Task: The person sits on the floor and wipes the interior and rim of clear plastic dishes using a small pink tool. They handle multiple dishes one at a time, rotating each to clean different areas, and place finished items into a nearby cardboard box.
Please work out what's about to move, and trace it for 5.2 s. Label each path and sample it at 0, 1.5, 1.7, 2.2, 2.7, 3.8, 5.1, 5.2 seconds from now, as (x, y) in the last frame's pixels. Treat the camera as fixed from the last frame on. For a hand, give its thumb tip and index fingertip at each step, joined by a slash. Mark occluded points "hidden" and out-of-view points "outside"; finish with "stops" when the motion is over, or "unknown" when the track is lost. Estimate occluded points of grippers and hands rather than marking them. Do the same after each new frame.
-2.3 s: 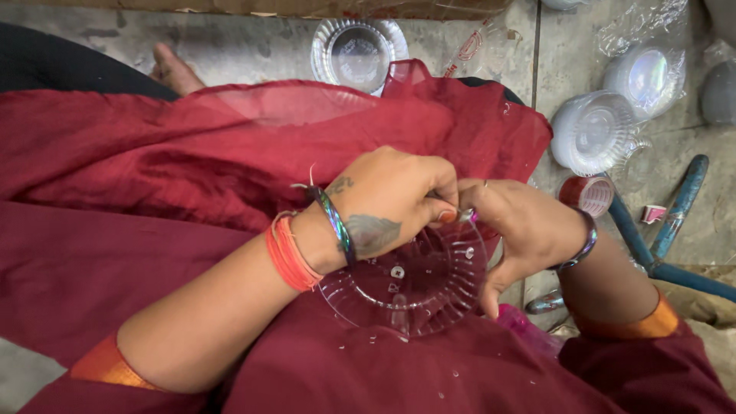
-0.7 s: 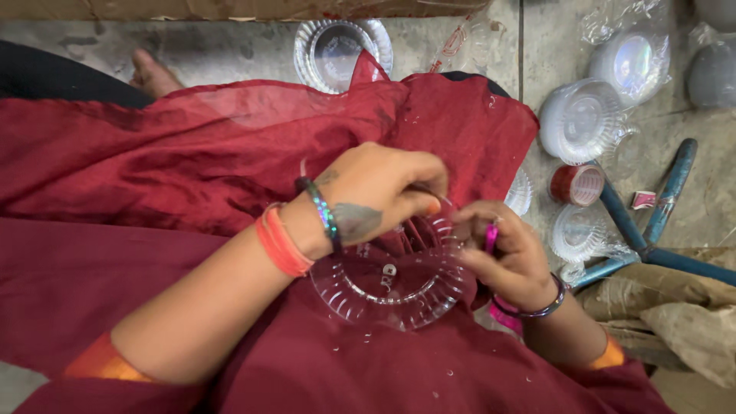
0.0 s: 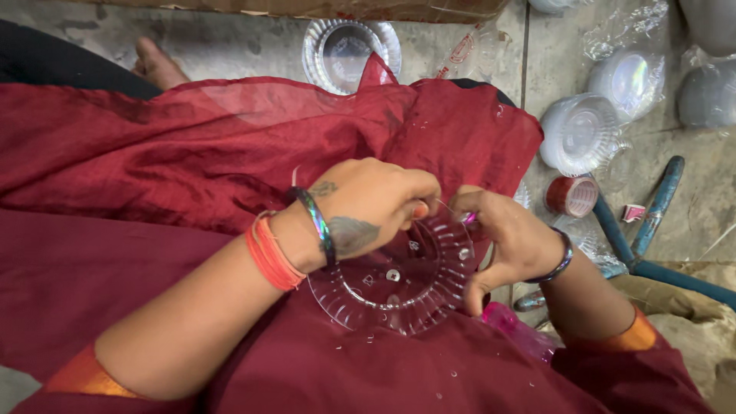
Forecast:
pink-handled knife: (468, 217) (455, 251) (454, 262) (511, 246) (560, 248) (570, 216) (496, 307) (495, 322)
clear plastic plate: (391, 265) (381, 273) (379, 275) (422, 228) (534, 182) hidden hidden hidden
left hand: (422, 208)/(423, 207) (414, 215)/(413, 224) (413, 216)/(412, 223) (382, 185)/(402, 159) (250, 25)/(250, 16) (334, 63)/(306, 64) (370, 309)/(361, 232) (374, 301)/(391, 244)
right hand: (472, 312)/(454, 212) (450, 316)/(451, 241) (451, 312)/(457, 258) (478, 243)/(483, 202) (559, 221)/(590, 196) (549, 196)/(580, 186) (464, 287)/(489, 240) (462, 299)/(485, 253)

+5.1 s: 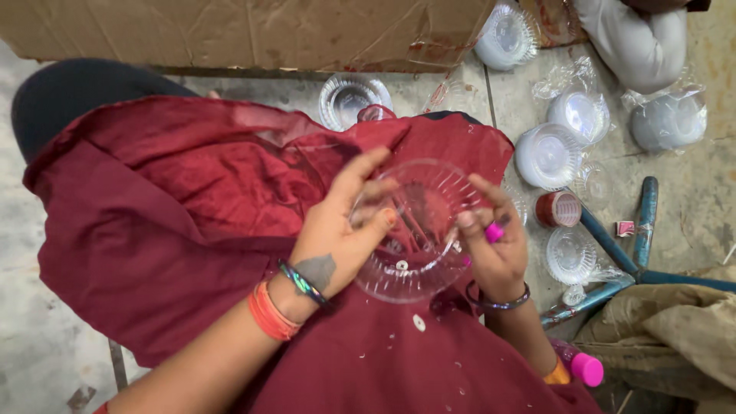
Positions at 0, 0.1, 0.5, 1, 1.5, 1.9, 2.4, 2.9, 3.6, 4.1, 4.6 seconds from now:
pink-handled knife: (493, 232) (495, 242) (497, 224) (512, 106) (522, 95) (410, 284) hidden hidden (504, 250) (488, 236) (484, 208)
clear plastic plate: (414, 230) (412, 238) (415, 164) (441, 124) (356, 147) (342, 191) (376, 243) (427, 224) (412, 271) (413, 268) (413, 222)
left hand: (386, 213)/(375, 151) (389, 212)/(398, 166) (370, 148)/(359, 108) (399, 86)/(411, 64) (340, 85)/(353, 63) (331, 127)/(348, 112) (338, 196)/(344, 174) (386, 174)/(393, 148) (396, 220)/(408, 186) (406, 212)/(428, 186) (383, 154)/(399, 123)
right hand: (464, 217)/(478, 177) (463, 226)/(476, 184) (467, 204)/(485, 166) (521, 95)/(491, 92) (489, 87)/(471, 82) (410, 309)/(415, 310) unknown

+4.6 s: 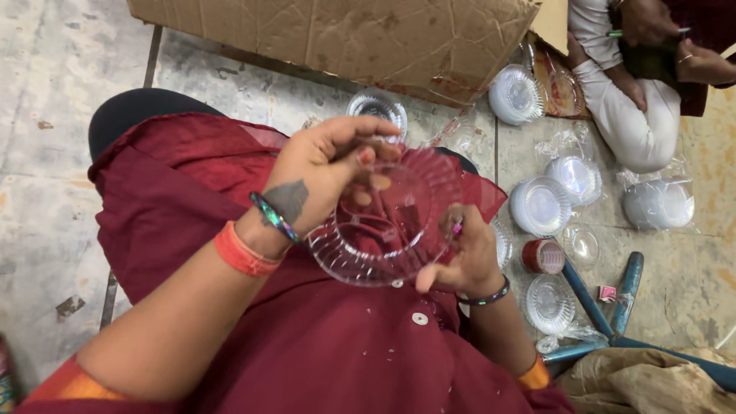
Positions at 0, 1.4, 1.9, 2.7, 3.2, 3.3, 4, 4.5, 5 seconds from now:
pink-handled knife: (457, 228) (444, 201) (465, 217) (443, 254) (439, 206) (434, 208) (432, 221) (436, 210) (438, 208)
clear plastic plate: (385, 214) (372, 190) (394, 168) (361, 220) (353, 208) (356, 206) (363, 203) (365, 208) (375, 200)
left hand: (371, 148)/(390, 127) (332, 135)/(341, 108) (334, 147)/(319, 116) (331, 173)/(352, 143) (338, 147)/(361, 123) (340, 147)/(363, 124) (328, 143)/(347, 119) (336, 148)/(353, 127) (330, 148)/(336, 125)
right hand: (420, 285)/(450, 225) (407, 262)/(433, 195) (449, 207)/(453, 181) (417, 248)/(433, 210) (412, 276)/(427, 200) (407, 279)/(423, 201) (404, 250)/(421, 202) (409, 256)/(424, 203) (426, 221)/(427, 202)

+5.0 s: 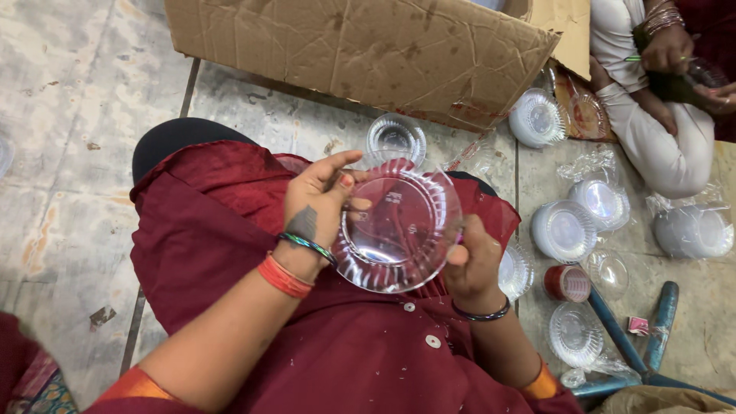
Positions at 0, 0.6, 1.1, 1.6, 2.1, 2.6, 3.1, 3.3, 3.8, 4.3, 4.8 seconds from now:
pink-handled knife: (459, 236) (459, 237) (462, 233) (461, 236) (461, 232) (449, 234) (499, 231) (502, 239) (496, 252) (471, 251) (460, 273)
clear plastic plate: (394, 225) (391, 223) (392, 211) (392, 213) (394, 209) (390, 191) (417, 223) (416, 236) (405, 235) (390, 283) (390, 309)
left hand: (351, 174)/(358, 151) (351, 173)/(358, 151) (347, 167)/(352, 143) (348, 171)/(352, 147) (346, 167)/(351, 143) (338, 163)/(334, 138) (378, 202)/(350, 157) (393, 198)/(395, 159) (387, 190)/(392, 158) (398, 232)/(415, 214) (406, 260)/(427, 247)
right hand: (447, 249)/(447, 229) (426, 296)/(447, 227) (424, 268)/(450, 223) (424, 267)/(448, 224) (423, 260)/(448, 218) (433, 240)/(439, 227) (471, 216)/(475, 199) (473, 222)/(475, 198) (496, 255)/(490, 211) (478, 331)/(457, 249) (465, 365)/(450, 272)

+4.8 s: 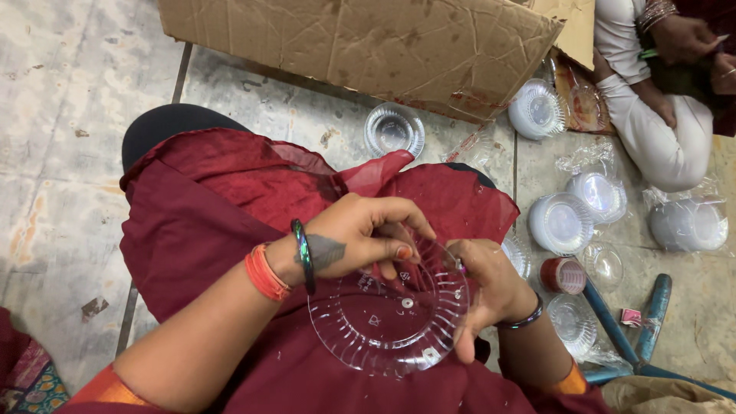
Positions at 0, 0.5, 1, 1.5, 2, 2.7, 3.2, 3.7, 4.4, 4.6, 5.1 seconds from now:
pink-handled knife: (459, 263) (466, 277) (464, 304) (480, 279) (479, 255) (472, 260) (475, 258) (475, 270) (440, 320) (475, 295) (500, 287)
clear plastic plate: (389, 299) (389, 301) (383, 302) (376, 249) (394, 270) (395, 286) (409, 295) (406, 295) (385, 283) (398, 226) (454, 223)
left hand: (406, 250)/(426, 237) (406, 250)/(427, 238) (397, 248)/(415, 236) (355, 200)/(359, 180) (379, 215)/(384, 176) (415, 230)/(424, 227) (438, 242)/(450, 241) (438, 249)/(449, 250) (401, 224)/(411, 226) (372, 179)/(378, 159) (420, 232)/(400, 180)
right hand: (463, 355)/(449, 263) (458, 353)/(457, 269) (440, 324)/(459, 285) (503, 272)/(478, 274) (452, 251)/(454, 210) (473, 332)/(456, 258) (484, 343)/(465, 259) (473, 347)/(472, 261) (437, 343)/(442, 302) (461, 308)/(457, 280) (492, 277)/(522, 231)

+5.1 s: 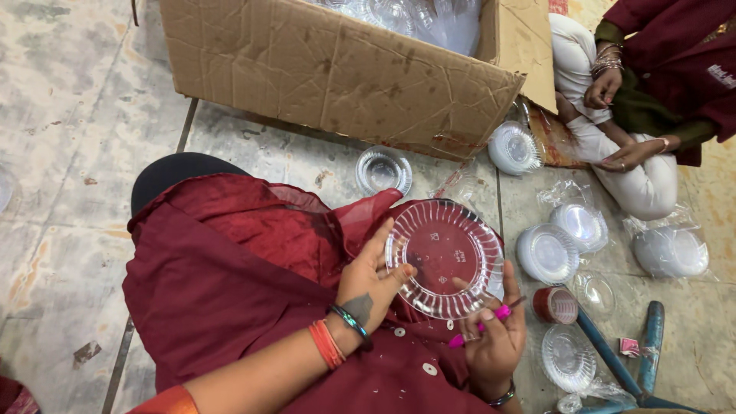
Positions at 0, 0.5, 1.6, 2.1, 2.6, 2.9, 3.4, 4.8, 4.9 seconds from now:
pink-handled knife: (492, 319) (493, 318) (529, 248) (376, 172) (399, 155) (379, 147) (381, 166) (384, 115) (377, 115)
clear plastic plate: (444, 258) (448, 264) (545, 247) hidden hidden hidden hidden hidden hidden
stack of clear plastic plates: (383, 174) (383, 174) (383, 174) (371, 141) (374, 154) (358, 162) (344, 162) (328, 114) (328, 114)
left hand: (411, 267)/(391, 218) (414, 282)/(401, 228) (360, 218)/(333, 196) (323, 141)/(298, 132) (336, 143)/(328, 153) (354, 162)/(333, 158) (319, 147)/(325, 146) (329, 79)/(344, 71) (329, 84)/(343, 78)
right hand: (484, 309)/(508, 263) (476, 302)/(503, 265) (505, 225)/(514, 219) (342, 147)/(356, 136) (393, 147)/(395, 143) (371, 146)/(378, 143) (362, 170)/(376, 167) (383, 118)/(382, 119) (376, 141)/(375, 120)

